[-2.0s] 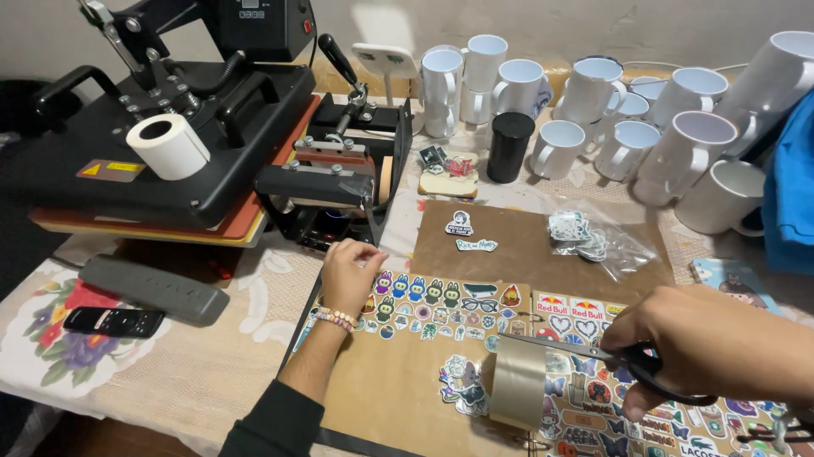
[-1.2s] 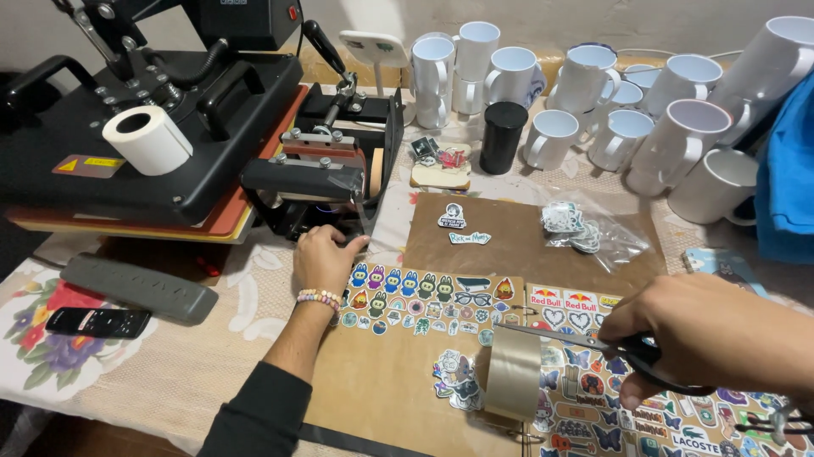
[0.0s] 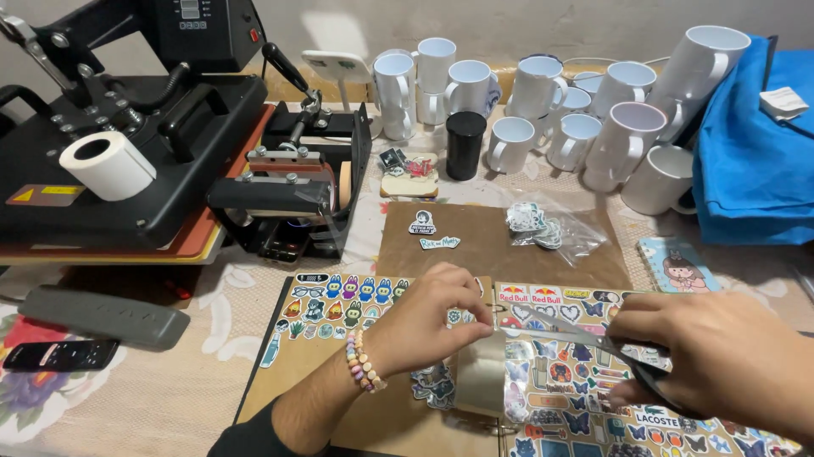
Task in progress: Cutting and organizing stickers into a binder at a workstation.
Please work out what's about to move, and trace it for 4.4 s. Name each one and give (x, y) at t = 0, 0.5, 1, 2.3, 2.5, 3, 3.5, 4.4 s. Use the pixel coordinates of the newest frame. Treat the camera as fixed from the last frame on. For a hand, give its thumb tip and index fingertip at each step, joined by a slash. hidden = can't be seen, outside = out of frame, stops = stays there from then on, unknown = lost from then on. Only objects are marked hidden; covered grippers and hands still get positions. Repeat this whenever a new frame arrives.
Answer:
black-handled scissors: (603, 344) (564, 344) (560, 344) (555, 334) (559, 334) (557, 335) (559, 338) (542, 328)
left hand: (490, 330)/(487, 329) (489, 327)/(484, 326) (489, 327)/(487, 328) (238, 222)/(241, 229) (237, 204)/(242, 219) (232, 201)/(238, 217) (270, 234)/(260, 242) (491, 336)/(490, 324)
right hand: (607, 393)/(625, 350) (561, 406)/(587, 357) (561, 407)/(573, 360) (582, 374)/(593, 344) (586, 373)/(599, 343) (584, 375)/(602, 344) (581, 377)/(596, 348) (586, 331)/(579, 330)

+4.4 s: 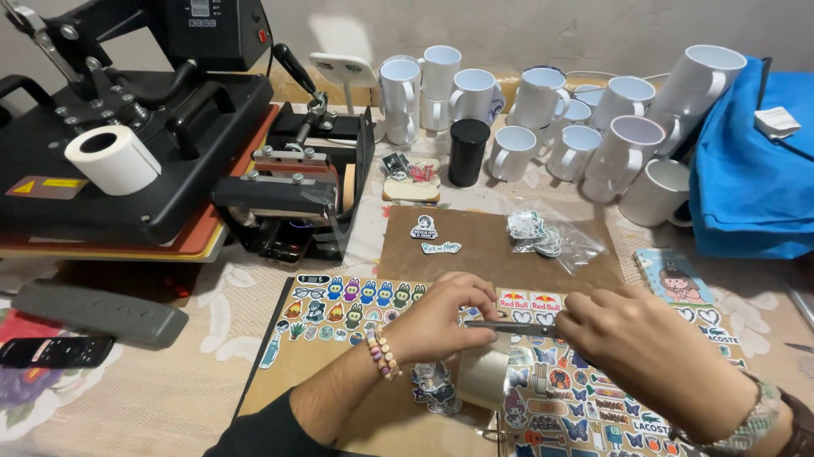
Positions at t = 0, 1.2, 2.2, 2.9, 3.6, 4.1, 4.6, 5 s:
black-handled scissors: (544, 331) (520, 369) (596, 371) (575, 357) (577, 356) (578, 348) (576, 339) (574, 339)
roll of clear packing tape: (483, 373) (474, 398) (472, 386) stops
strip of clear tape: hidden hidden hidden hidden (503, 329) (352, 230) (274, 218) (267, 220)
left hand: (494, 338)/(493, 326) (508, 310)/(500, 312) (506, 318)/(502, 319) (509, 321)/(499, 319) (506, 318)/(495, 319) (357, 235)/(355, 237) (274, 212)/(273, 219) (267, 216)/(269, 222)
right hand: (589, 334)/(581, 334) (483, 373)/(509, 375) (593, 443)/(622, 392) (566, 425)/(594, 375) (579, 420)/(588, 373) (592, 406)/(583, 358) (592, 399)/(590, 354) (592, 398)/(586, 351)

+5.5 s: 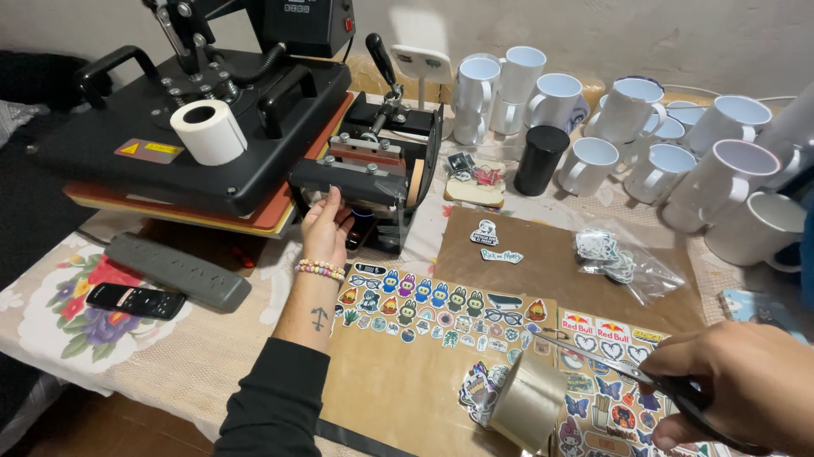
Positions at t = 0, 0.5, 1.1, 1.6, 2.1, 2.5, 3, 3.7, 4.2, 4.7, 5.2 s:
black-handled scissors: (642, 377) (634, 375) (640, 379) (647, 359) (673, 410) (647, 398) (645, 401) (636, 389) (691, 364) (678, 425) (707, 440)
strip of clear tape: hidden hidden hidden hidden hidden hidden hidden (589, 269) (589, 296) stops
left hand: (336, 188)/(336, 196) (340, 198)/(337, 219) (562, 363)/(566, 342) (564, 352)/(561, 344) (577, 352)/(569, 347) (577, 353)/(572, 347) (577, 348)/(571, 344) (564, 357)/(583, 272) (568, 358)/(586, 297) stops
right hand: (659, 445)/(651, 395) (651, 438)/(667, 391) (650, 427)/(681, 404) (702, 354)/(701, 369) outside/(685, 424) (620, 453)/(686, 420) (621, 454)/(685, 426) (632, 438)/(675, 418) (673, 413)/(713, 389) (684, 442)/(694, 404) (581, 370)/(594, 373)

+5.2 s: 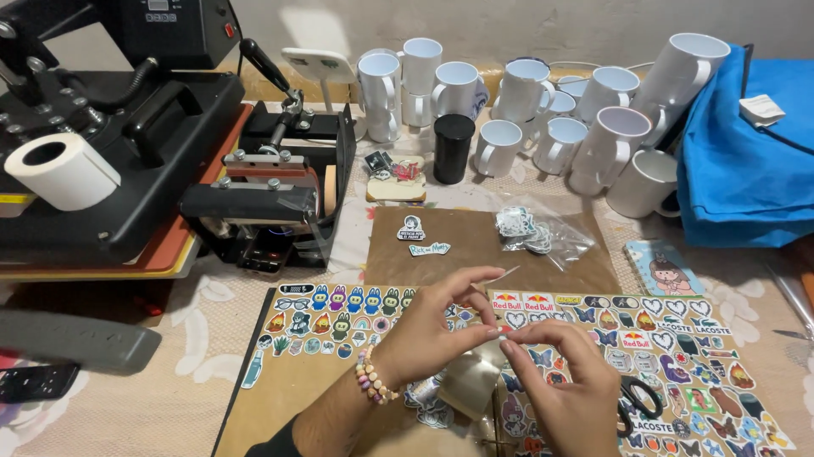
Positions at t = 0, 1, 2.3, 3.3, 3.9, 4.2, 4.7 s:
roll of clear packing tape: (468, 383) (467, 384) (471, 382) (487, 384) (733, 306) (753, 289) (753, 283)
strip of clear tape: (507, 272) (507, 275) (507, 274) hidden (416, 290) (429, 306) (500, 323)
left hand: (498, 332)/(505, 272) (500, 334)/(504, 276) (504, 337)/(507, 277) (502, 397)/(474, 257) (405, 313)/(410, 293) (414, 327)/(422, 313) (485, 340)/(493, 323)
right hand: (508, 345)/(519, 345) (506, 341)/(511, 333) (462, 402)/(453, 374) (472, 435)/(465, 408) (717, 340)/(711, 308) (745, 298)/(745, 290) (520, 354)/(530, 329)

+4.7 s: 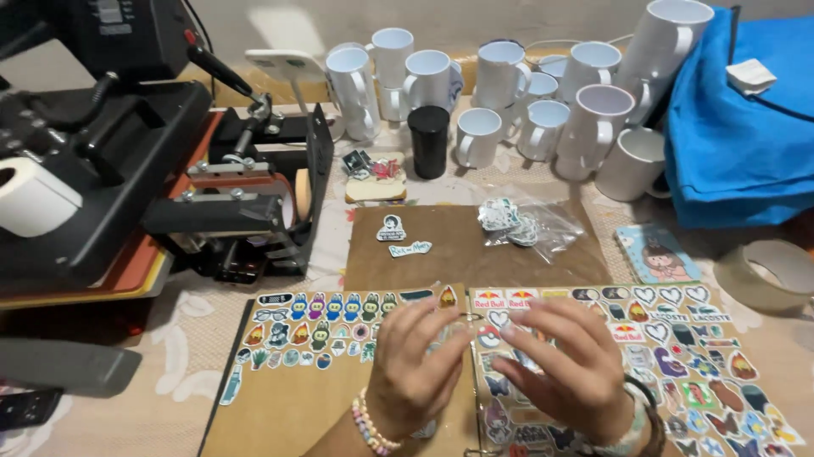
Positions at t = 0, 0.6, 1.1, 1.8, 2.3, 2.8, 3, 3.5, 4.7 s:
strip of clear tape: (477, 326) (492, 358) (520, 359) (508, 345) (499, 351) (505, 348) (507, 342) (503, 344) (504, 329)
left hand: (462, 345)/(470, 327) (486, 366)/(487, 358) (457, 350)/(418, 296) (480, 332)/(486, 349) (471, 363)/(482, 364) (481, 348)/(491, 357) (493, 347)/(482, 305) (488, 338)/(483, 291) (464, 339)/(464, 282)
right hand: (499, 358)/(507, 332) (510, 373)/(508, 365) (523, 354)/(523, 349) (543, 347)/(543, 354) (521, 354)/(528, 367) (525, 347)/(533, 352) (524, 372)/(535, 341) (512, 355)/(528, 337) (531, 334)/(537, 326)

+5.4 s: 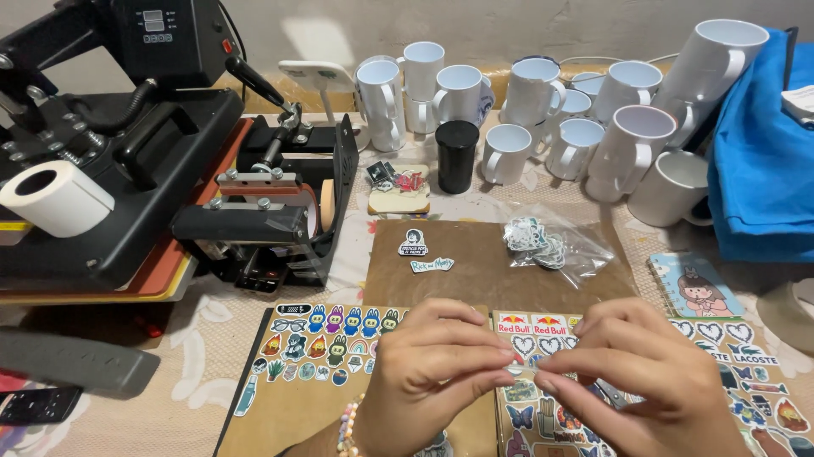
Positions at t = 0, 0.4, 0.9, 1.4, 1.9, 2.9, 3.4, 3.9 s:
black-handled scissors: (610, 395) (610, 395) (610, 395) (610, 395) (622, 404) (599, 413) outside hidden
strip of clear tape: (523, 371) (518, 357) (517, 363) (515, 360) (536, 405) (511, 431) (519, 456) (523, 447)
left hand: (513, 375)/(511, 359) (504, 355)/(502, 349) (507, 364)/(512, 355) (495, 361)/(507, 354) (517, 419)/(510, 388) (495, 436)/(488, 425) outside/(492, 442) (511, 455)/(501, 438)
right hand: (538, 381)/(545, 372) (554, 369)/(555, 309) (537, 376)/(535, 366) (591, 377)/(590, 316) (649, 443)/(645, 393) (607, 454)/(592, 392) outside unknown

